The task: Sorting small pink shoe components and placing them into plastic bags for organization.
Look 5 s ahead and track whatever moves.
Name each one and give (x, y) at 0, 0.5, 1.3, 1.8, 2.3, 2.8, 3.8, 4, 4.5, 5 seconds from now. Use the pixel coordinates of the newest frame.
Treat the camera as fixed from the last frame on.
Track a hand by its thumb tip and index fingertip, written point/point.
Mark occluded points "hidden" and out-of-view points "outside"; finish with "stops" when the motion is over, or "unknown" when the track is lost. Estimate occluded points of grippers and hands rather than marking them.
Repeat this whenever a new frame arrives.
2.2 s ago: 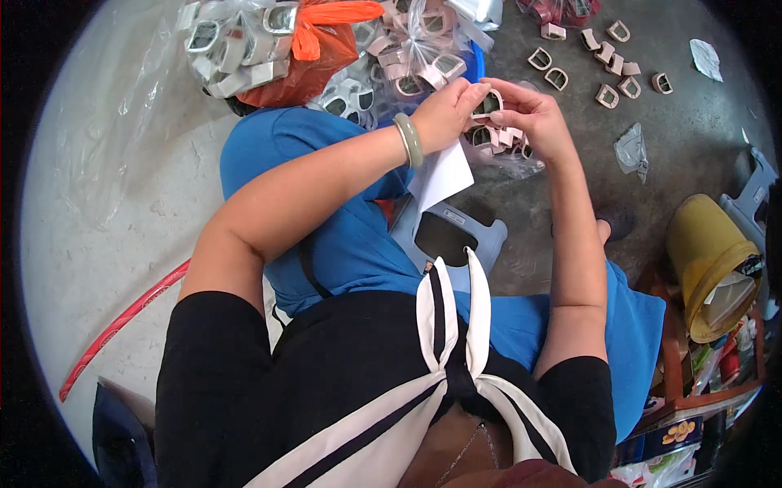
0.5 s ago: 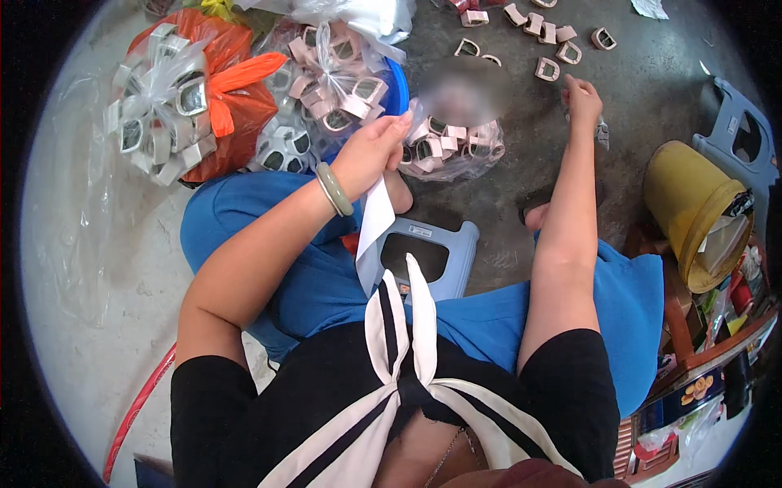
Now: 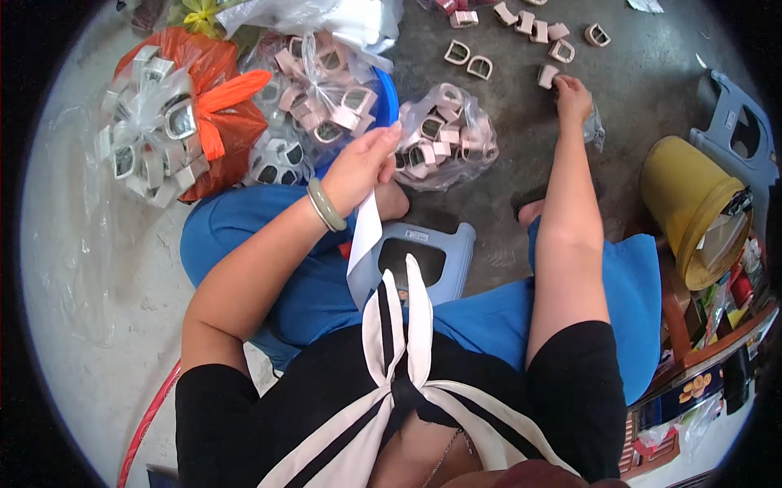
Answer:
clear plastic bag of pink buckles: (447, 138) (450, 140) (442, 141) (449, 138) (452, 136) (476, 123) (474, 119) (466, 121) (472, 118) (475, 120)
white sheet of paper: (364, 242) (372, 240) (384, 231) (392, 230) (393, 220) (395, 211) (371, 253) (372, 247) (379, 241) (377, 247)
pink D-shaped buckle: (457, 52) (457, 52) (459, 52) (520, 67) hidden hidden hidden hidden hidden hidden
pink D-shaped buckle: (547, 77) (523, 79) hidden hidden hidden hidden hidden hidden hidden hidden
left hand: (396, 126)/(401, 153) (406, 131)/(411, 150) (395, 121)/(410, 112) (403, 117)/(417, 102) (409, 109)/(426, 103) (414, 125)/(411, 148) (402, 131)/(416, 112) (397, 125)/(408, 104) (407, 123)/(416, 102) (417, 125)/(430, 105)
right hand: (558, 80)/(563, 79) (521, 83)/(538, 66) (469, 61)/(461, 42) (522, 77)/(512, 59) (459, 108)/(445, 89) (557, 174)/(558, 161) (558, 57)/(577, 46) (556, 72)/(565, 58) (539, 34)/(549, 40) (540, 35)/(551, 24)

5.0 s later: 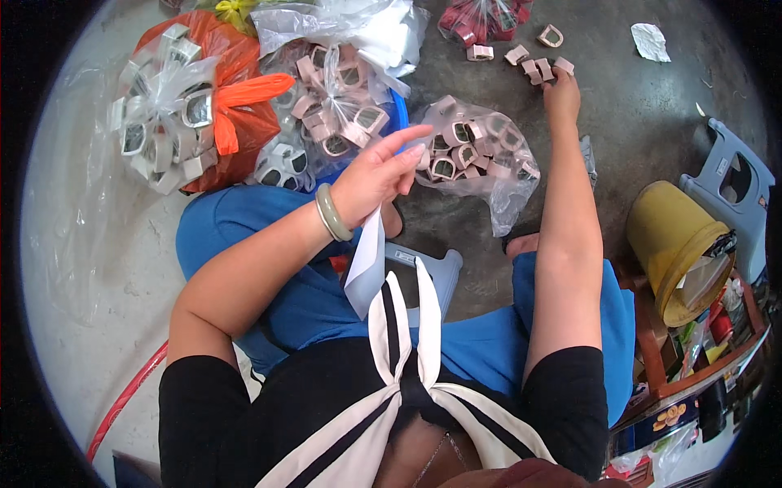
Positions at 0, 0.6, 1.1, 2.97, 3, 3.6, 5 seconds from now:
clear plastic bag of pink buckles: (477, 151) (477, 151) (464, 173) (476, 160) (474, 160) (469, 158) (458, 171)
white sheet of paper: (367, 264) (366, 266) (368, 254) (368, 256) (367, 256) (380, 251) (393, 223)
pink D-shaped buckle: (517, 55) (517, 55) (517, 55) (517, 55) (517, 55) (517, 55) (424, 133)
pink D-shaped buckle: (532, 71) (532, 71) (532, 71) (532, 71) (532, 71) (532, 71) (469, 150)
pink D-shaped buckle: (545, 71) (526, 61) (425, 167) hidden hidden hidden hidden
pink D-shaped buckle: (563, 66) (563, 66) (563, 66) (584, 74) (583, 76) hidden hidden
left hand: (420, 151)/(434, 133) (416, 138)/(440, 144) (426, 128)/(441, 157) (411, 143)/(425, 149) (413, 142)/(431, 146) (408, 140)/(424, 136) (417, 121)/(414, 146)
right hand: (544, 75)/(557, 66) (528, 70)/(532, 59) (458, 137)/(455, 122) (577, 78)/(592, 65) (575, 79)/(590, 65) (485, 95)/(485, 81) (462, 126)/(443, 115)

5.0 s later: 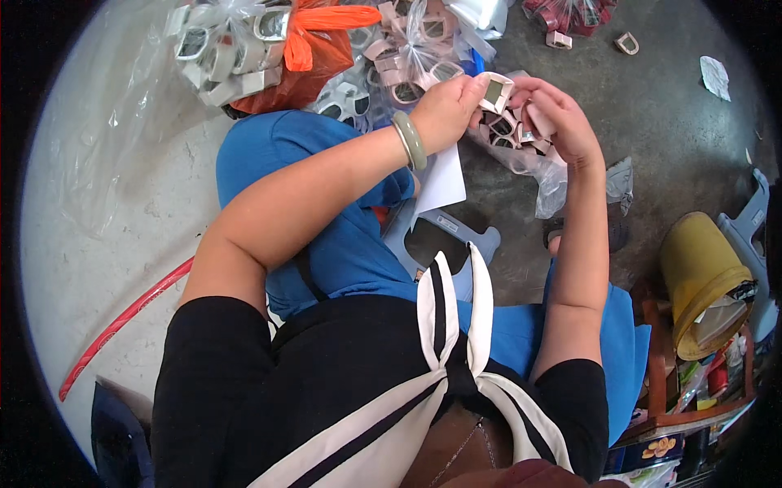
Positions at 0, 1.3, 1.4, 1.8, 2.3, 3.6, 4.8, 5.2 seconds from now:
white sheet of paper: (441, 181) (430, 187) (431, 187) (427, 188) (419, 193) (429, 191) (429, 202) (423, 191)
pink D-shaped buckle: (539, 120) (540, 111) (542, 113) (562, 117) hidden (501, 85) (503, 106) (489, 105)
left hand: (486, 82)/(476, 108) (488, 82)/(476, 110) (488, 81)/(477, 111) (495, 116)/(474, 105) (477, 117)/(466, 104) (490, 97)/(481, 105) (499, 96)/(493, 119) (489, 102)/(475, 115)
right hand: (530, 98)/(511, 85) (565, 77)/(525, 66) (568, 82)/(528, 67) (565, 87)/(550, 94) (548, 85)/(544, 92) (509, 91)/(501, 87) (534, 103)/(521, 75) (501, 110)/(491, 92)

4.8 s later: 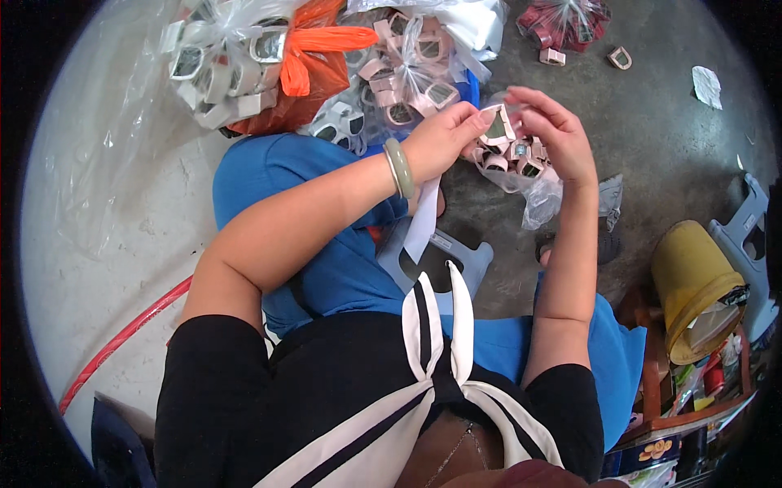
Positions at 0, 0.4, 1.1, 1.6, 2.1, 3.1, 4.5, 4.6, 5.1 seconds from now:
clear plastic bag of pink buckles: (518, 162) (510, 158) (518, 148) (521, 157) (519, 158) (547, 143) (632, 185) (551, 214) (478, 140)
white sheet of paper: (423, 220) (417, 209) (416, 228) (406, 244) (413, 249) (461, 228) hidden hidden (408, 14)
pink D-shaped buckle: (620, 57) (620, 57) (620, 57) (613, 62) (604, 52) hidden hidden hidden hidden
pink D-shaped buckle: (495, 126) (479, 124) hidden hidden hidden hidden hidden hidden hidden
left hand: (490, 115)/(484, 136) (480, 120)/(466, 133) (478, 145)/(471, 141) (468, 164)/(458, 164) (473, 174)/(460, 175) (527, 183)/(522, 177) unknown
right hand: (525, 119)/(512, 93) (492, 128)/(482, 109) (538, 58)/(566, 60) (623, 73)/(644, 68) (593, 50)/(619, 50) (561, 175)/(598, 155) unknown

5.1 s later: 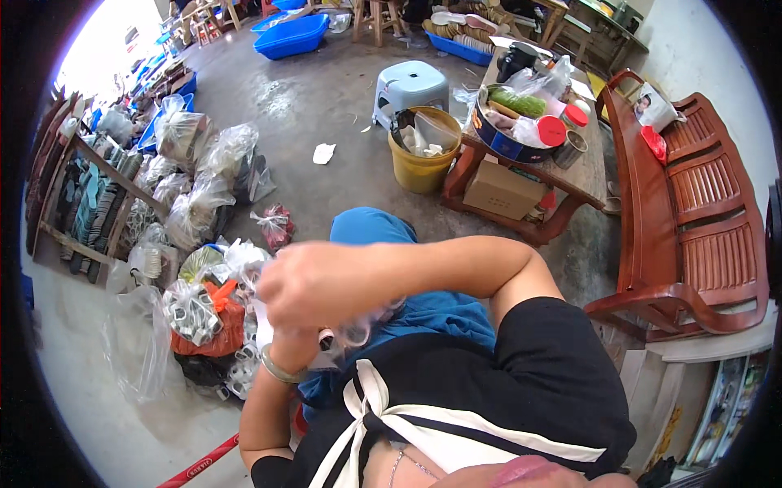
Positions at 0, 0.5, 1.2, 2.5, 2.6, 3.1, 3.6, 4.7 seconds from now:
clear plastic bag of pink buckles: (357, 329) (340, 323) (364, 317) (395, 284) (392, 288) (393, 288) (358, 287) (369, 301)
white sheet of paper: (263, 325) (302, 369) (253, 334) (366, 380) (365, 373) (366, 349) (302, 346) (295, 348)
left hand: (319, 308)/(310, 287) (300, 285)/(305, 291) (315, 289)/(315, 286) (368, 292)/(372, 300) (354, 275)/(364, 281) (391, 265)/(388, 252) (380, 277)/(372, 277) (353, 297)/(358, 292)
right hand: (299, 325)/(293, 318) (318, 289)/(310, 285) (320, 276)/(326, 281) (384, 250)/(378, 259) (384, 267)/(376, 270) (380, 237)/(378, 248) (385, 246)/(372, 243) (356, 277)/(334, 269)

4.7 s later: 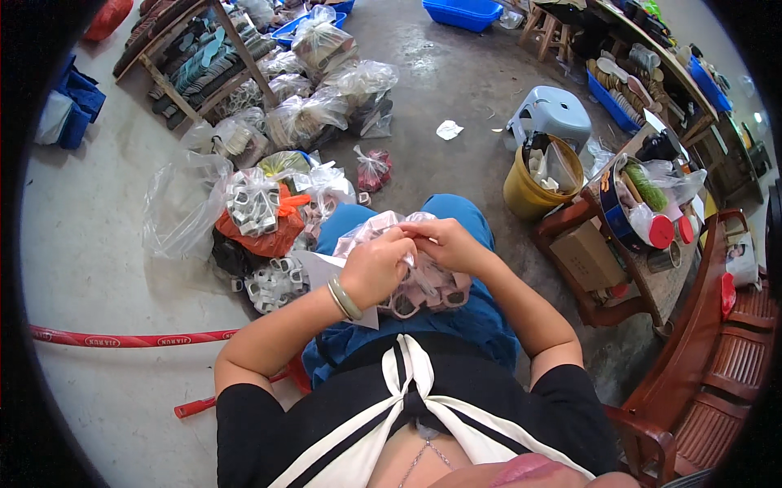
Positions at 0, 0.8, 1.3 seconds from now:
clear plastic bag of pink buckles: (413, 271) (399, 275) (398, 276)
white sheet of paper: (323, 273) (299, 264) (288, 277)
left hand: (402, 259)/(409, 257) (377, 249)/(383, 244) (384, 280)/(377, 274)
right hand: (414, 244)/(399, 225) (398, 243)/(389, 226) (404, 275)/(388, 266)

